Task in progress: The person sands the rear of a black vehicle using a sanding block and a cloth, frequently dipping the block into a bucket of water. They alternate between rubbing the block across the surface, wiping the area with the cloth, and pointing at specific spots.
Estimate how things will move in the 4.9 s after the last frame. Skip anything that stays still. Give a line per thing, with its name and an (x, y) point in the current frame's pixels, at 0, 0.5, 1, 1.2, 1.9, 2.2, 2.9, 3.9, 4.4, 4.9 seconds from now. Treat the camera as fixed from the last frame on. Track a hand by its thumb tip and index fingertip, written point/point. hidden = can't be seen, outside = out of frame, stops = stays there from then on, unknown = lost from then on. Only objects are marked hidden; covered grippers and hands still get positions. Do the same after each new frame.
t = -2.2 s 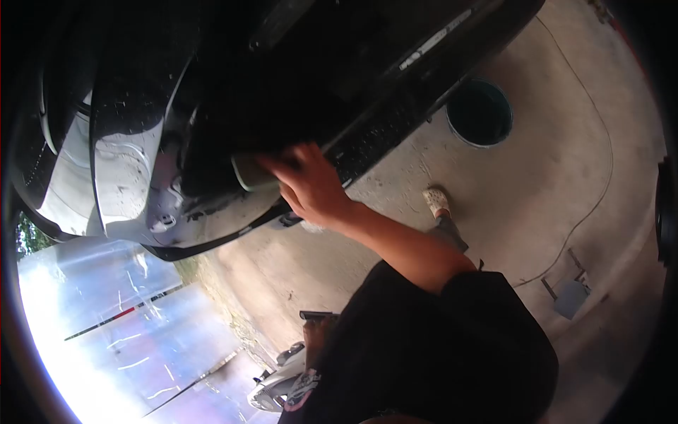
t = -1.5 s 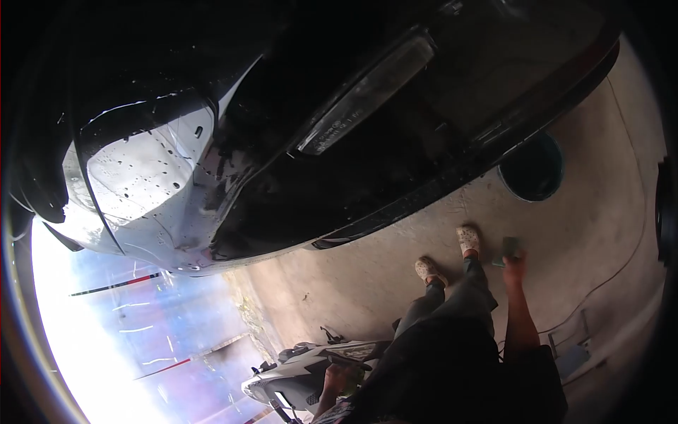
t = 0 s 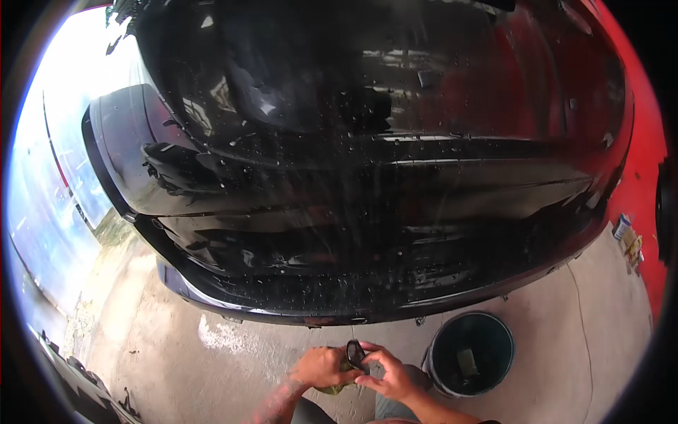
black sanding block with sandpaper: (357, 356) (371, 359) (459, 357) (470, 358) hidden hidden (383, 114) (371, 122) (324, 115) (344, 114)
yellow-green cloth: (335, 382) (348, 391) (326, 279) (339, 271) (313, 121) (304, 132) (264, 282) stops
left hand: (361, 376)/(344, 362) (372, 382)/(361, 363) (346, 284)/(304, 159) (359, 247)/(327, 125) (366, 104)/(310, 62) (314, 138)/(305, 128) (267, 274)/(254, 271) stops
right hand: (356, 379)/(365, 361) (366, 375)/(379, 363) (459, 350)/(467, 343) (464, 359)/(471, 352) (458, 381)/(458, 376) (466, 375)/(467, 368) (407, 141)/(376, 109) (379, 139)/(355, 123) (336, 135)/(309, 117) (362, 131)/(342, 114)

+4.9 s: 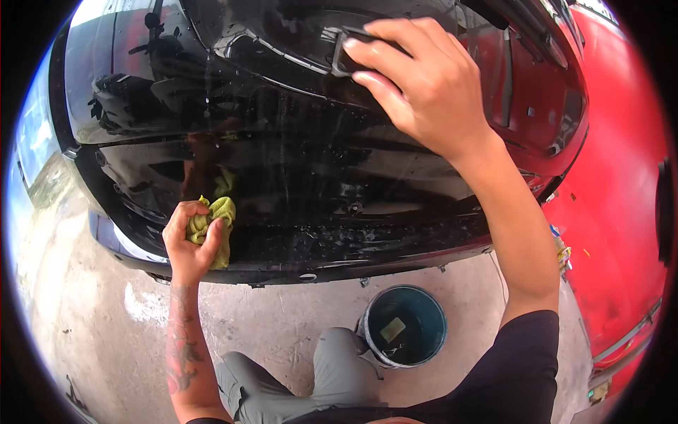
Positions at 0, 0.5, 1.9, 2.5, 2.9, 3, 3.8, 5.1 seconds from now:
black sanding block with sandpaper: (360, 55) (387, 72) (360, 62) (331, 50) (335, 53) (364, 63) (376, 67) (343, 59)
right hand: (369, 75)/(361, 53) (391, 89)/(382, 70) (386, 67)/(369, 65) (370, 65)/(354, 70) (368, 64)/(351, 65) (387, 72)/(370, 68) (384, 87)/(375, 67) (355, 77)/(345, 54)

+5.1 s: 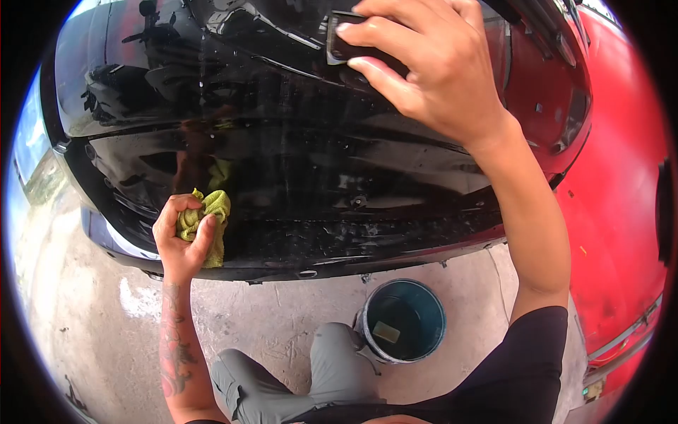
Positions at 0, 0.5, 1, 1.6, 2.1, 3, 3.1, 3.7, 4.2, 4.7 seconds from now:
black sanding block with sandpaper: (356, 40) (363, 43) (393, 55) (357, 37) (347, 43) (375, 45) (390, 49) (351, 35) (379, 46) (446, 265)
yellow-green cloth: (207, 223) (206, 222) (205, 221) (206, 222) (206, 222) (206, 222) (206, 221) (206, 222) (206, 223) (281, 219)
right hand: (368, 61)/(359, 34) (380, 66)/(373, 39) (412, 72)/(400, 50) (381, 48)/(366, 36) (369, 48)/(358, 30) (393, 60)/(385, 36) (400, 66)/(393, 39) (371, 45)/(359, 34) (394, 53)/(382, 37) (440, 276)/(451, 258)

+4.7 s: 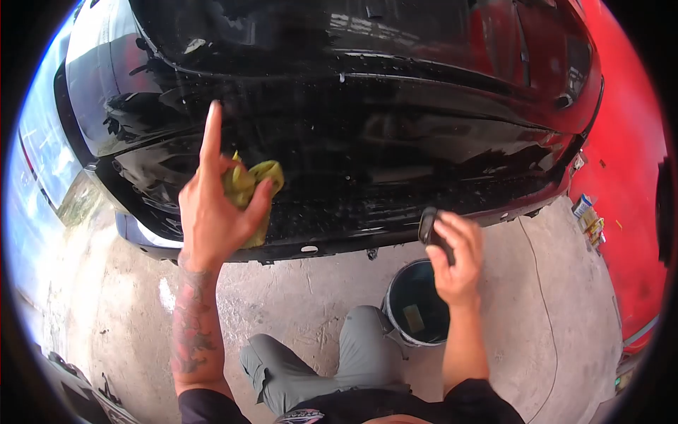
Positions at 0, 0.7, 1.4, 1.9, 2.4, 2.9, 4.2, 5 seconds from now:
black sanding block with sandpaper: (434, 232) (460, 308) (469, 207) (332, 34) (298, 35) (307, 37) (291, 35) (295, 32)
yellow-green cloth: (254, 193) (318, 178) (270, 204) (248, 211) (245, 210) stops
left hand: (260, 183)/(211, 109) (336, 138)/(305, 47) (277, 196)/(262, 152) (250, 196)/(239, 177) (245, 197)/(234, 181) (246, 198)/(235, 184) stops
right hand: (430, 244)/(437, 224) (462, 299)/(464, 290) (465, 223)/(474, 200) (361, 44)/(329, 38) (332, 34)/(305, 40) (338, 33)/(313, 43) (303, 51)/(284, 36) (315, 45)/(288, 34)

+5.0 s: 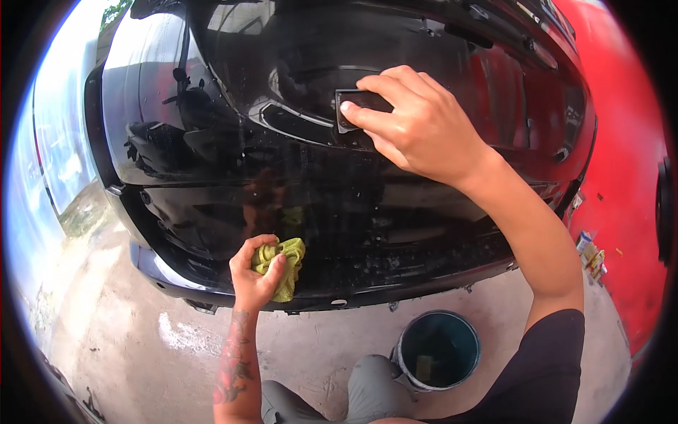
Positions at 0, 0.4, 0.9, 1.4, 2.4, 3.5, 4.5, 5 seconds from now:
black sanding block with sandpaper: (360, 110) (363, 114) (346, 108) (371, 116) (389, 112) (369, 118) (347, 100) (361, 104)
right hand: (374, 124)/(356, 111) (378, 132)/(356, 115) (365, 125)/(342, 108) (388, 134)/(367, 116) (409, 124)/(382, 115) (386, 131)/(364, 119) (365, 114)/(346, 95) (384, 120)/(363, 101)

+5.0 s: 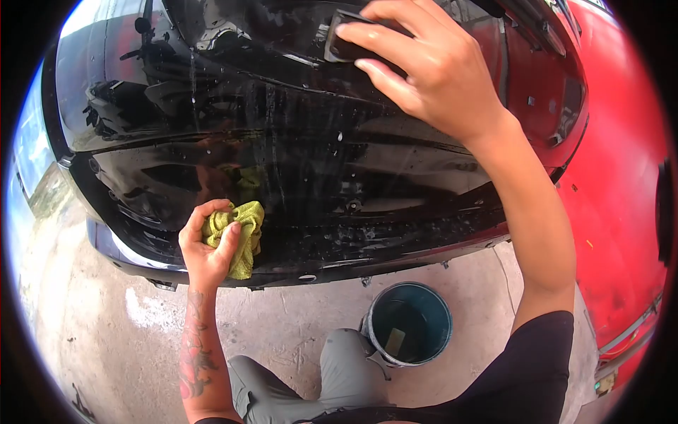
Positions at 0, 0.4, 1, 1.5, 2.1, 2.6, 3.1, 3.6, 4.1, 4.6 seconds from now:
black sanding block with sandpaper: (354, 38) (361, 44) (404, 60) (378, 57) (339, 48) (479, 276) (416, 337) (412, 343) stops
yellow-green cloth: (237, 234) (237, 234) (238, 234) (237, 234) (238, 234) (268, 237) (331, 196) (375, 203) (308, 202) (338, 201)
left hand: (237, 223)/(226, 204) (238, 222)/(226, 203) (238, 223)/(225, 204) (238, 224)/(227, 205) (236, 223)/(227, 205) (273, 219)/(250, 175) (352, 154)/(300, 49) (393, 166)/(359, 63) (319, 162)/(308, 47) (354, 162)/(315, 62)
right hand: (381, 62)/(358, 32) (381, 67)/(355, 38) (421, 77)/(392, 52) (397, 72)/(365, 49) (356, 68)/(345, 44) (477, 267)/(483, 250) (418, 324)/(421, 315) (418, 332)/(418, 327) (425, 328)/(421, 325) (418, 329)/(416, 327)

